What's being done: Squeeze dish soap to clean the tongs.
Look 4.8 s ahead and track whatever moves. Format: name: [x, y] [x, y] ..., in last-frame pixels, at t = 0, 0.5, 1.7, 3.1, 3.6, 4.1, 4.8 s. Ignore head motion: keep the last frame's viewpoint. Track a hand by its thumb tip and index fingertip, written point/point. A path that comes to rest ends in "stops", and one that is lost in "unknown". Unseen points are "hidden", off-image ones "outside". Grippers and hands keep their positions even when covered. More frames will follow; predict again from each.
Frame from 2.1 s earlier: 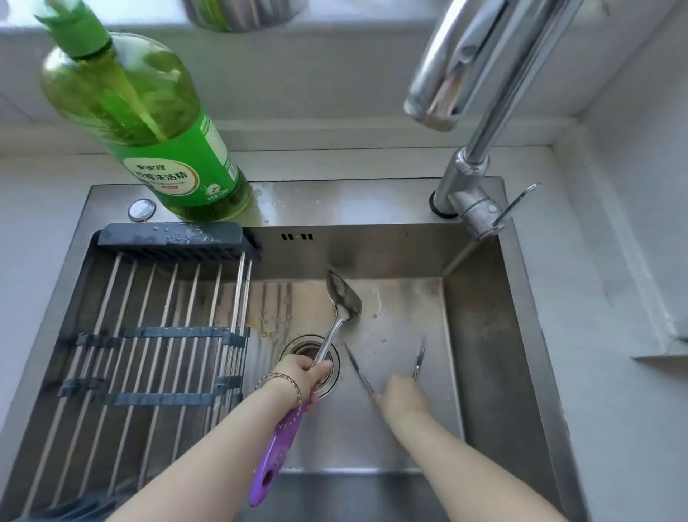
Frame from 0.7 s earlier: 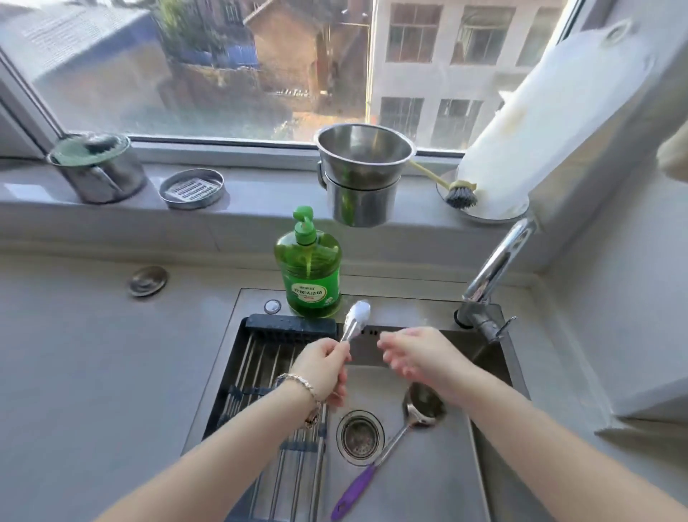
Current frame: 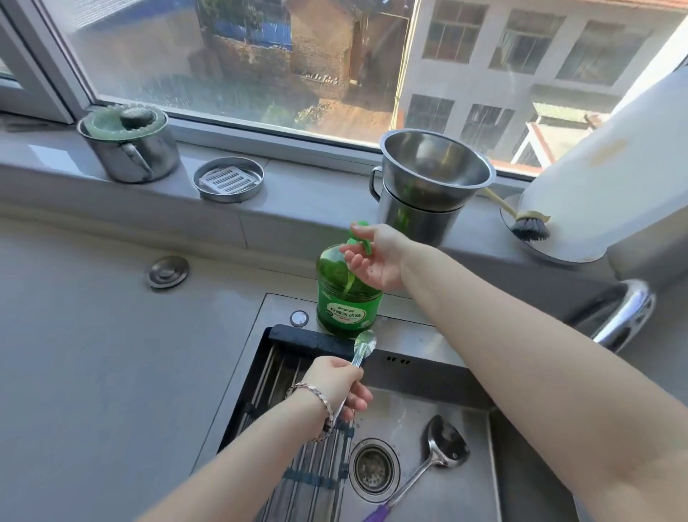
steel tongs: [356, 364] [351, 361] [436, 449] [455, 501] [472, 484] [467, 488] [465, 495]
left hand: [357, 373]/[365, 380] [351, 375]/[360, 377] [441, 477]/[441, 467] outside/[445, 510] outside/[447, 511] [466, 513]/outside [457, 520]/outside
right hand: [346, 230]/[342, 253] [344, 229]/[333, 251] [449, 485]/[442, 395] outside/[447, 436] outside/[416, 471] [504, 428]/[485, 453] [485, 452]/[492, 458]

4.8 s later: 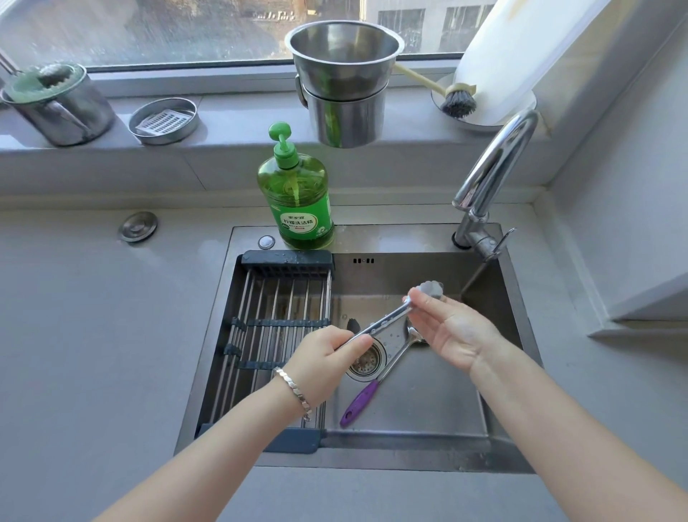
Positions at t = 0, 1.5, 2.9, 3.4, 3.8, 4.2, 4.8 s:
steel tongs: [389, 319] [390, 318] [294, 285] [274, 250] [278, 245] [276, 240] [330, 242]
left hand: [377, 331]/[350, 364] [394, 345]/[345, 276] [297, 296]/[301, 311] [271, 264]/[278, 276] [272, 254]/[279, 270] [268, 229]/[291, 265] [329, 249]/[320, 300]
right hand: [408, 288]/[412, 290] [397, 322]/[391, 329] [346, 195]/[345, 220] [270, 129]/[268, 147] [275, 131]/[271, 148] [309, 160]/[290, 180] [317, 310]/[324, 274]

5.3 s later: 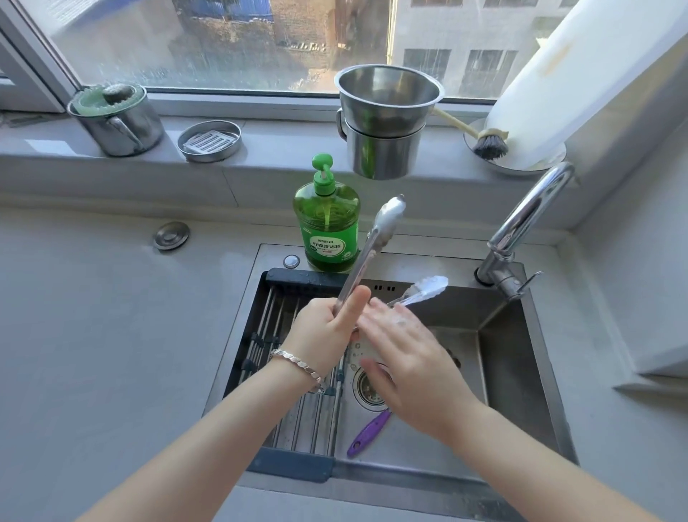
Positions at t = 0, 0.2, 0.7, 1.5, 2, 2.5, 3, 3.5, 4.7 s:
steel tongs: [374, 280] [372, 281] [410, 318] [419, 341] [421, 341] [377, 318] [389, 335] [385, 331] [319, 286]
left hand: [374, 297]/[354, 332] [375, 297]/[360, 330] [402, 345]/[394, 327] [411, 364]/[400, 315] [415, 366]/[395, 322] [371, 329]/[360, 339] [388, 342]/[369, 368] [385, 339]/[368, 370] [324, 290]/[321, 304]
right hand: [360, 344]/[359, 317] [410, 301]/[410, 291] [374, 329]/[380, 316] [379, 334]/[390, 315] [397, 325]/[394, 316] [407, 343]/[399, 338] [385, 380]/[352, 362] [379, 372]/[353, 364] [316, 165]/[312, 174]

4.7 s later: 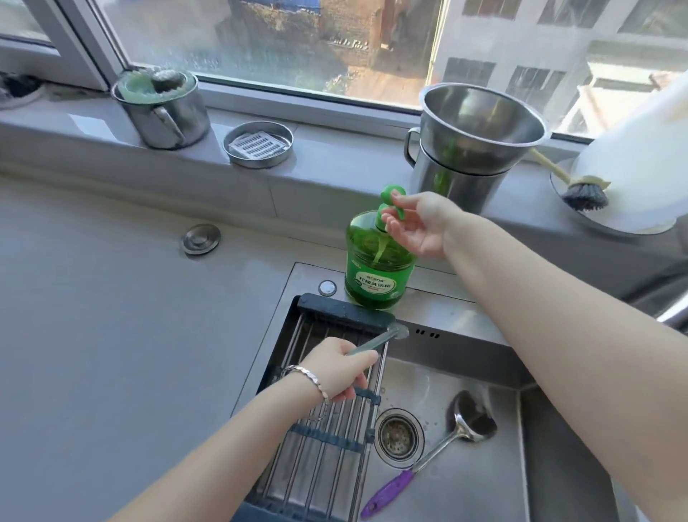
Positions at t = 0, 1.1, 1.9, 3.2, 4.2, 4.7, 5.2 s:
steel tongs: [371, 343] [449, 384] [484, 450] [522, 463] [464, 449] [481, 446] [485, 428]
left hand: [376, 349]/[372, 367] [452, 413]/[445, 427] [489, 489]/[470, 494] [496, 499]/outside [479, 497]/[438, 504] [488, 491]/[499, 503] [462, 460]/[447, 486]
right hand: [387, 198]/[382, 208] [454, 403]/[442, 345] outside/[462, 384] [575, 387]/[558, 414] [521, 419]/[508, 412] [531, 409]/[507, 406] [521, 414]/[517, 413]

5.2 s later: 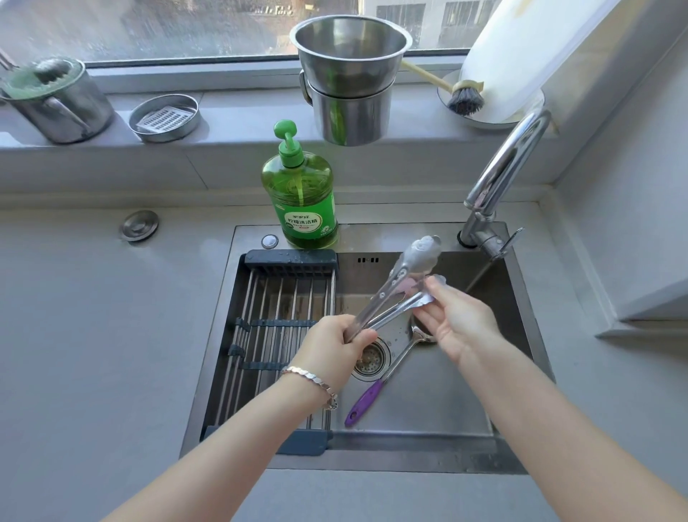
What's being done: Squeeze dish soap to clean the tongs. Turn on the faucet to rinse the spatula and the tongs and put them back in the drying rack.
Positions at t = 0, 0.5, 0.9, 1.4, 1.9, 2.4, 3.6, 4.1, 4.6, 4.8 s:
steel tongs: [389, 299] [384, 300] [385, 292] [380, 290] [361, 313] [373, 311] [377, 291] [420, 264] [433, 257] [431, 258]
left hand: [373, 325]/[361, 346] [369, 327]/[357, 345] [376, 329]/[365, 341] [382, 355]/[390, 336] [354, 311]/[367, 337] [353, 308]/[368, 348] [367, 317]/[367, 327] [417, 271]/[421, 285] [430, 265]/[435, 281] [427, 267]/[432, 285]
right hand: [419, 283]/[416, 283] [405, 283]/[405, 289] [365, 320]/[367, 310] [365, 309]/[371, 305] [387, 290]/[387, 290] [356, 320]/[355, 336] [486, 266]/[482, 282] [515, 230]/[499, 250] [519, 241]/[505, 258] [519, 241]/[500, 259]

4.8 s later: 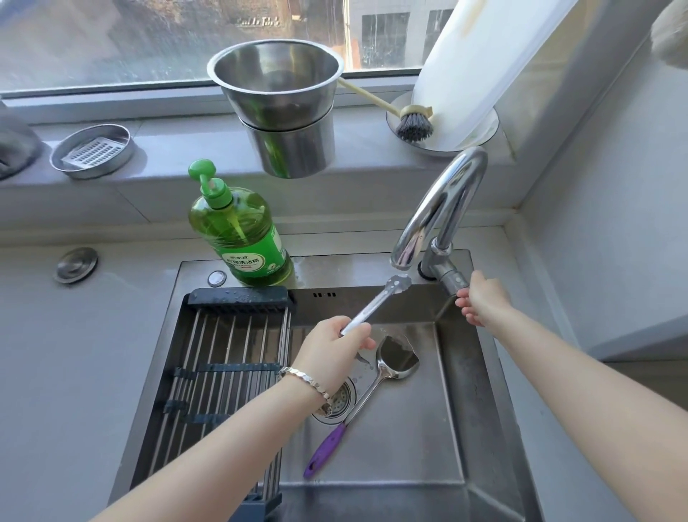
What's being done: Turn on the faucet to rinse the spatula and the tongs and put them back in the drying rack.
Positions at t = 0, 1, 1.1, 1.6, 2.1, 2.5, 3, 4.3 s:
steel tongs: [368, 310] [350, 360] [350, 361] [350, 356] [405, 309] [384, 323] [353, 339] [327, 343]
left hand: [362, 321]/[370, 340] [349, 395]/[341, 412] [344, 397]/[336, 420] [344, 387]/[329, 407] [400, 312]/[375, 351] [380, 346]/[392, 349] [343, 360]/[350, 360] [312, 364]/[318, 355]
right hand: [475, 277]/[457, 297] [356, 308]/[350, 307] [372, 293]/[350, 307] [384, 282]/[355, 304] [388, 304]/[386, 300] [398, 288]/[391, 288] [375, 301]/[365, 300] [353, 308]/[341, 309]

